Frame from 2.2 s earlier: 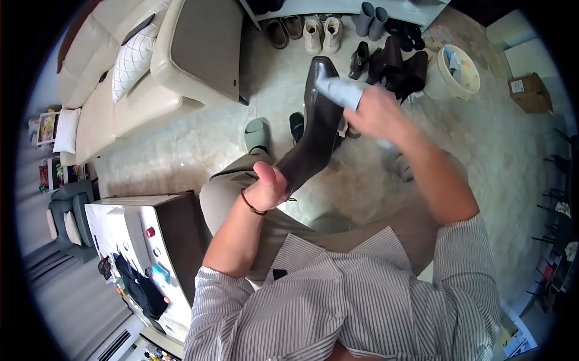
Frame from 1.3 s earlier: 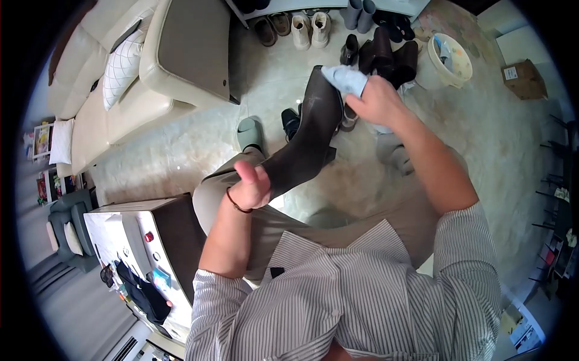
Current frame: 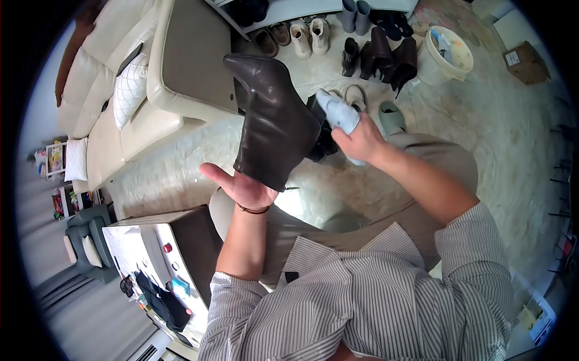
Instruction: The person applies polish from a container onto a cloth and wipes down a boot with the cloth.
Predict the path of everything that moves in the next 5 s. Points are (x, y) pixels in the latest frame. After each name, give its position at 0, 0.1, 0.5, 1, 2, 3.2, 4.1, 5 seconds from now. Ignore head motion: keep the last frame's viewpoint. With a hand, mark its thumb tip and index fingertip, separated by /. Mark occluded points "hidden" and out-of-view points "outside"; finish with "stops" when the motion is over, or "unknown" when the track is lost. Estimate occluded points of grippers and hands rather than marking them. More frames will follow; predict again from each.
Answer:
dark brown heeled ankle boot: (274, 119) (275, 120) (271, 122) (278, 111) (279, 115) (296, 122) (265, 117) (283, 121)
light blue cloth: (340, 115) (336, 123) (331, 129) (338, 159) (352, 162) (339, 125) (336, 125) (337, 165)
right hand: (334, 131)/(325, 107) (335, 134)/(323, 110) (329, 139)/(320, 113) (322, 116)/(321, 127) (341, 117)/(334, 122) (340, 146)/(335, 113) (328, 141)/(329, 121) (329, 120)/(324, 126)

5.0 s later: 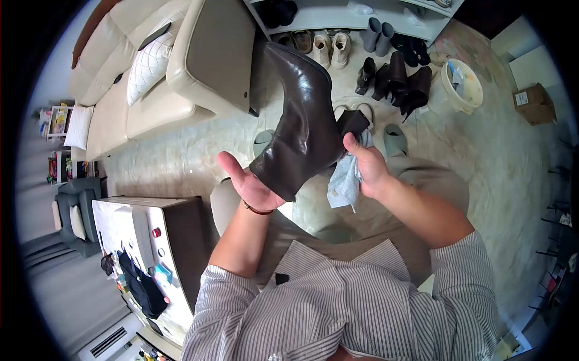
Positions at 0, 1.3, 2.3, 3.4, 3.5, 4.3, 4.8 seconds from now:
dark brown heeled ankle boot: (305, 126) hidden (322, 133) (304, 132) (308, 134) hidden hidden
light blue cloth: (346, 176) (378, 99) (368, 122) (338, 142) (339, 140) (345, 123) (355, 103)
right hand: (347, 133)/(339, 138) (352, 120)/(360, 82) (341, 138)/(348, 106) (314, 170)/(324, 131) (315, 165)/(327, 126) (324, 150)/(337, 118) (329, 124)/(343, 96)

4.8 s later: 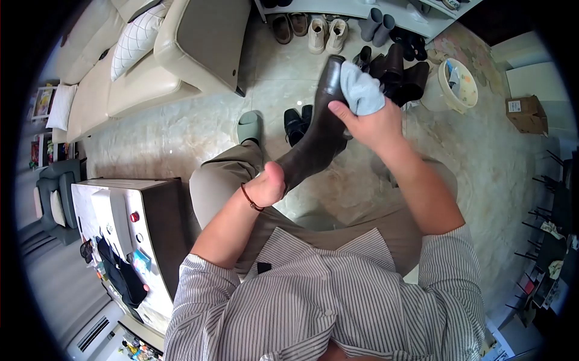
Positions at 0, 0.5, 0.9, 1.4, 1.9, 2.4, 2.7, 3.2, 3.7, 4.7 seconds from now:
dark brown heeled ankle boot: hidden (301, 111) (290, 106) (270, 96) (311, 94) (324, 75) (319, 86) (291, 77) (302, 81) (255, 79)
light blue cloth: (361, 89) (316, 159) (316, 159) (341, 142) (341, 158) (365, 108) (333, 133) (353, 104) (353, 118) (373, 78)
right hand: (331, 108)/(348, 80) (294, 188)/(300, 151) (300, 190)/(313, 158) (322, 150)/(327, 131) (350, 116)/(339, 101) (352, 118)/(368, 98) (333, 130)/(338, 120) (337, 126)/(337, 101) (342, 134)/(339, 110) (361, 90)/(373, 52)

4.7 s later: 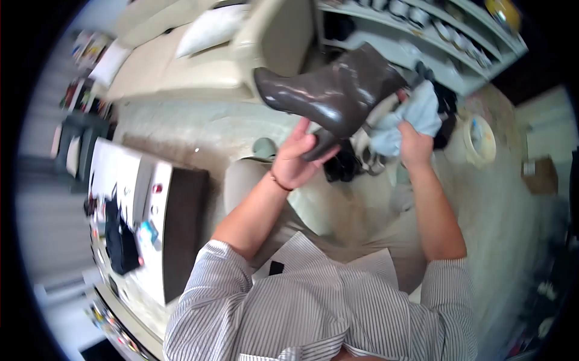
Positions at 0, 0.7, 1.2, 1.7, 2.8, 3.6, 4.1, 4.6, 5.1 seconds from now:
dark brown heeled ankle boot: (333, 93) (143, 300) (147, 303) (148, 290) (147, 288) (147, 288) (145, 288) (139, 291) (140, 298)
light blue cloth: (412, 116) (186, 207) (147, 215) (148, 211) (146, 209) (147, 210) (148, 209) (113, 271) (142, 289)
left hand: (307, 137)/(320, 109) (167, 312)/(153, 302) (159, 311)/(156, 307) (154, 304)/(158, 297) (156, 302)/(157, 296) (155, 303)/(157, 296) (155, 302)/(155, 295) (157, 301)/(148, 297) (170, 311)/(149, 299)
right hand: (401, 123)/(415, 96) (189, 228)/(178, 206) (152, 225)/(147, 214) (152, 219)/(149, 214) (151, 217)/(149, 209) (151, 217)/(148, 212) (152, 215)/(147, 209) (120, 275)/(113, 274) (160, 308)/(152, 297)

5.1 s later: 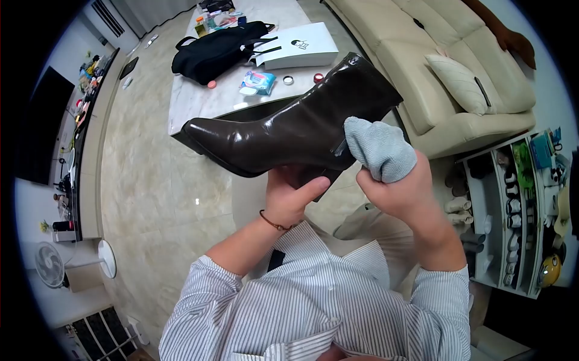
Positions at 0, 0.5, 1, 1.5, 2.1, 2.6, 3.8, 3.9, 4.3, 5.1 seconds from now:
dark brown heeled ankle boot: (299, 125) (316, 134) (319, 140) (322, 143) (326, 158) (352, 227) (349, 236) (352, 237) (359, 227) (360, 224)
light blue cloth: (380, 149) (369, 191) (389, 162) (404, 154) (401, 160) (392, 179) (379, 190) (371, 207) (380, 169) (375, 182)
left hand: (326, 185)/(303, 140) (342, 192)/(322, 152) (346, 198)/(326, 152) (347, 201)/(331, 155) (345, 210)/(338, 166) (301, 226)/(344, 204) (307, 227)/(340, 223) (312, 229)/(342, 222) (325, 230)/(347, 218) (324, 233)/(347, 217)
right hand: (356, 179)/(363, 162) (362, 212)/(369, 190) (373, 186)/(382, 176) (388, 183)/(394, 172) (404, 195)/(409, 176) (398, 225)/(380, 179) (378, 199)/(375, 185) (379, 208)/(373, 195) (387, 180)/(382, 174) (377, 191)/(370, 176)

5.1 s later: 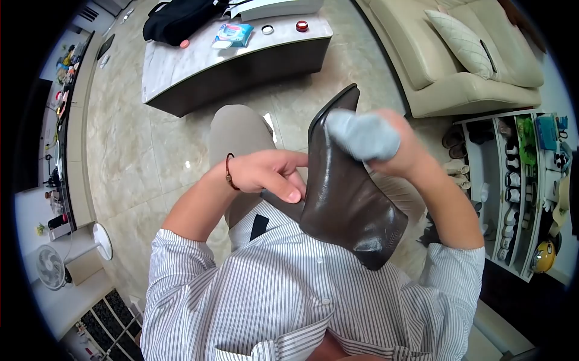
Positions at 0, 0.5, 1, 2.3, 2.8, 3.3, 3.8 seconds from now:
dark brown heeled ankle boot: (344, 188) (344, 183) (346, 179) (341, 192) (341, 196) (344, 193) (333, 138)
light blue cloth: (364, 135) (386, 106) (368, 123) (381, 125) (352, 158) (350, 144) (353, 188)
left hand: (297, 200)/(329, 177) (299, 210)/(332, 176) (295, 201)/(329, 171) (279, 193)/(327, 180) (301, 200)/(329, 180) (305, 197)/(326, 179) (300, 166)/(314, 138)
right hand: (366, 147)/(357, 128) (362, 128)/(361, 104) (351, 141)/(347, 123) (382, 156)/(374, 133) (366, 169)/(356, 149) (361, 165)/(354, 148) (364, 211)/(361, 192)

